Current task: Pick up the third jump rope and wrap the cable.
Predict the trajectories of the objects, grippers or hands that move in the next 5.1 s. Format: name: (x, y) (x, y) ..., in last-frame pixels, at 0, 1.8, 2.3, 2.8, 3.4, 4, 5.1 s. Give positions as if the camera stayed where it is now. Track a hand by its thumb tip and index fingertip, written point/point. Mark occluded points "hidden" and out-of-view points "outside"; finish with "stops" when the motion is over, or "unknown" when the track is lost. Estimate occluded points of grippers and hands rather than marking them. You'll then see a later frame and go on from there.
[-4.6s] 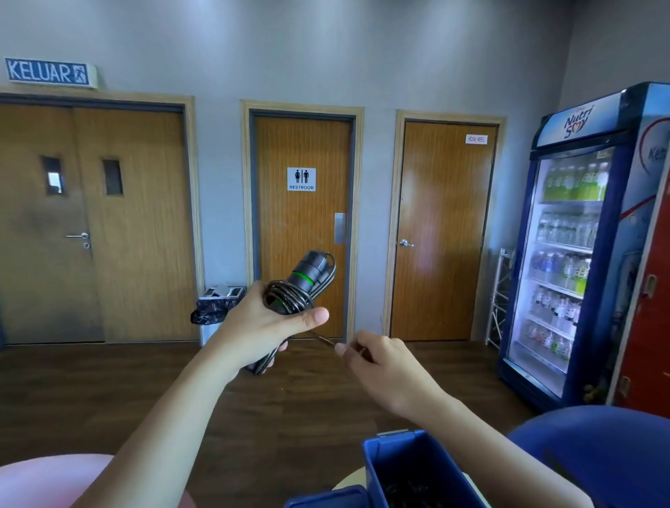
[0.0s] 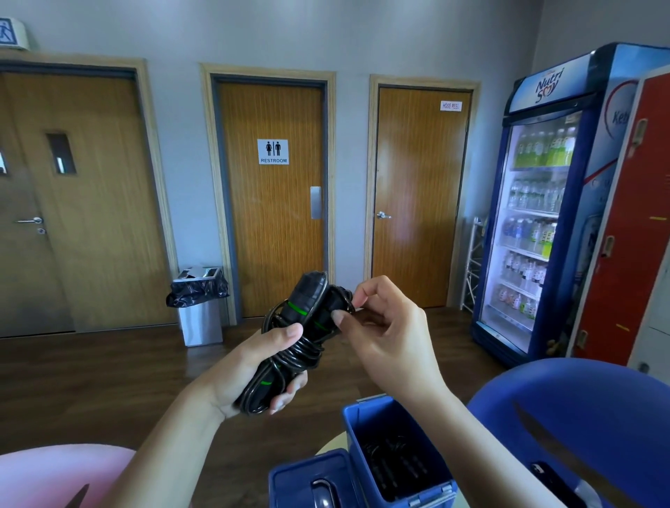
black jump rope with green-striped handles: (294, 344) (307, 336) (306, 343) (304, 350) (320, 331) (318, 308) (348, 319)
left hand: (302, 336)/(326, 347) (322, 319)/(335, 329) unknown
right hand: (336, 315)/(356, 311) (338, 299)/(324, 284) unknown

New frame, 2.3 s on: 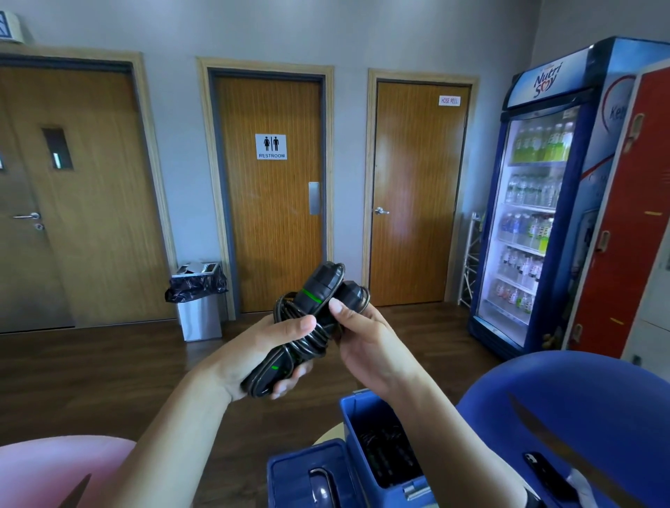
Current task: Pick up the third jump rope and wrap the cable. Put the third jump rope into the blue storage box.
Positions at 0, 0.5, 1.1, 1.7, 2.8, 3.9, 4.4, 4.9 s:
black jump rope with green-striped handles: (301, 330) (299, 337) (315, 320) (313, 298) (343, 309) (409, 414) (377, 451) (380, 450)

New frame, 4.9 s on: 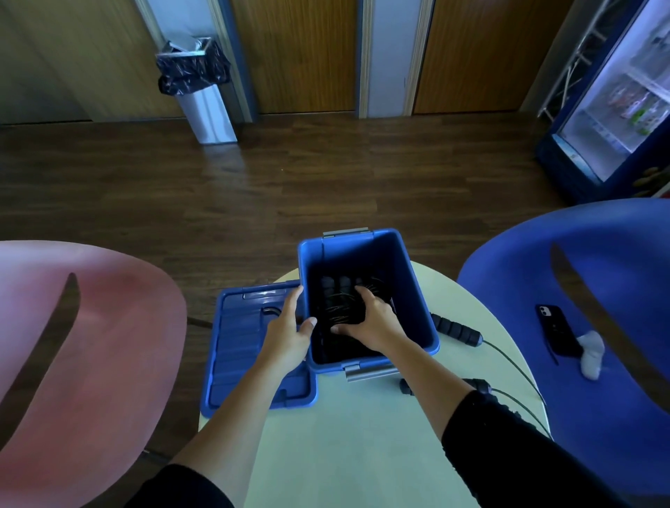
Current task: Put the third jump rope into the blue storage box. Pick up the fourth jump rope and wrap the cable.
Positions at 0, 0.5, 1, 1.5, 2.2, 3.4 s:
jump rope with black ribbed foam handles: (456, 335) (456, 335) (456, 335) (450, 382) (471, 401) (357, 386)
left hand: (312, 316)/(300, 284) (318, 321)/(302, 291) (423, 383)/(419, 379) (433, 394)/(420, 366) (444, 422)/(446, 394) (342, 447)/(332, 315)
right hand: (330, 328)/(358, 285) (336, 328)/(364, 286) (469, 319)/(486, 321) (466, 344)/(475, 320) (498, 400)/(487, 390) (370, 401)/(363, 346)

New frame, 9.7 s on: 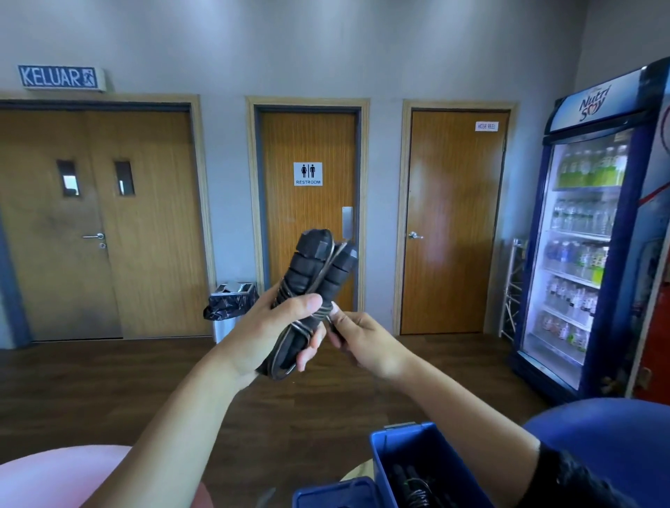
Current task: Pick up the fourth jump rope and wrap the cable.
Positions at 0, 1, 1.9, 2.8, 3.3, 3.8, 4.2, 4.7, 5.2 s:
jump rope with black ribbed foam handles: (306, 306) (317, 334) (307, 322) (309, 298) (294, 308) (364, 334) (354, 353) (346, 369) (344, 362)
left hand: (325, 303)/(335, 300) (331, 354)/(342, 338) (341, 349)/(301, 308) (316, 269)/(324, 274) (344, 350)/(286, 287) (377, 348)/(378, 310) (372, 364)/(373, 301) (360, 357)/(359, 321) (349, 335)/(354, 312)
right hand: (327, 302)/(338, 344) (331, 300)/(346, 322) (324, 323)/(333, 326) (328, 289)/(335, 330) (339, 326)/(347, 331) (339, 308)/(353, 296) (355, 300)/(349, 327) (390, 306)/(384, 320) (380, 335)/(374, 315)

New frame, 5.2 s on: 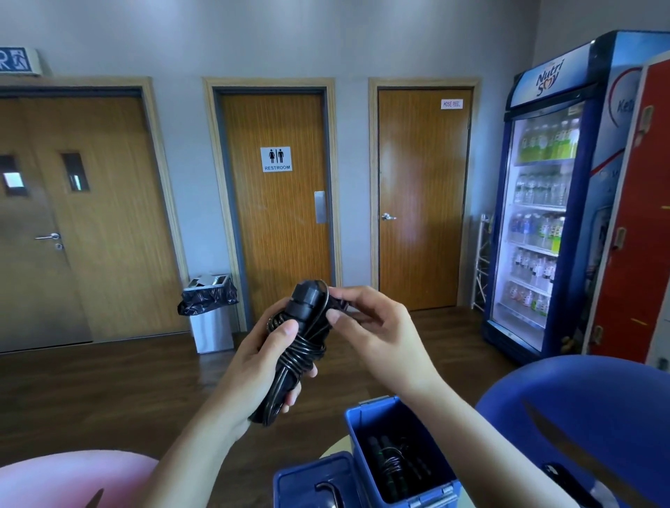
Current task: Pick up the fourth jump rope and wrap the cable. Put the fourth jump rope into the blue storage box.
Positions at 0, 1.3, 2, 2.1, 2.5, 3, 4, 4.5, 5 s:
jump rope with black ribbed foam handles: (296, 344) (295, 320) (303, 330) (305, 329) (305, 307) (305, 302) (365, 305) (395, 338) (415, 376)
left hand: (299, 317)/(307, 294) (326, 344)/(285, 272) (321, 366)/(292, 285) (326, 369)/(300, 283) (268, 279)/(276, 283) (263, 268)/(270, 282) (334, 278)/(333, 291) (362, 328)/(369, 340) (393, 379)/(396, 385)
right hand: (331, 314)/(325, 295) (323, 235)/(318, 301) (294, 271)/(306, 308) (298, 285)/(318, 305) (326, 265)/(337, 289) (333, 255)/(334, 279) (395, 261)/(382, 285) (405, 319)/(408, 340) (419, 364)/(416, 367)

